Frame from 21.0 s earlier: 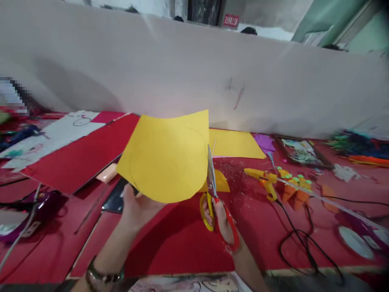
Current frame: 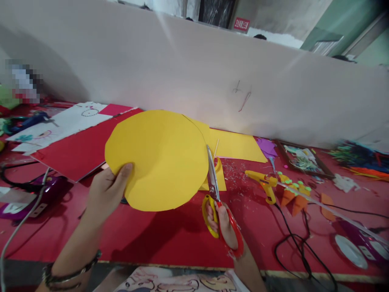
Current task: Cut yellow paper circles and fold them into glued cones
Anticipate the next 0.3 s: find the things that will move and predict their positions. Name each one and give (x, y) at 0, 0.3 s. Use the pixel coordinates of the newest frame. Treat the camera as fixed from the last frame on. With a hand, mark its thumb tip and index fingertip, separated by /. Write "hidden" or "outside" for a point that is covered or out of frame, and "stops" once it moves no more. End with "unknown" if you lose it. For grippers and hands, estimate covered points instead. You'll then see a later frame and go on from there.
yellow paper circle: (158, 161) (179, 169)
left hand: (132, 168)/(132, 174) (155, 165)/(163, 164)

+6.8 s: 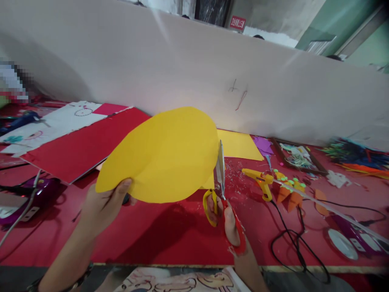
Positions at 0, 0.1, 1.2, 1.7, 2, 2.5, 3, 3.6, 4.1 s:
red and yellow scissors: hidden hidden hidden (234, 202) (237, 205) (239, 208) (237, 203) (238, 198) (242, 221)
yellow paper circle: (163, 156) (163, 156) (109, 129) (133, 162) (133, 165) (133, 172) stops
curved yellow paper offcut: hidden hidden (193, 171) (193, 171) (193, 171) (192, 171) (194, 170) (205, 150) (191, 160)
left hand: (129, 182)/(131, 198) (127, 181)/(131, 196) (111, 174)/(112, 190) (111, 178)/(110, 190) unknown

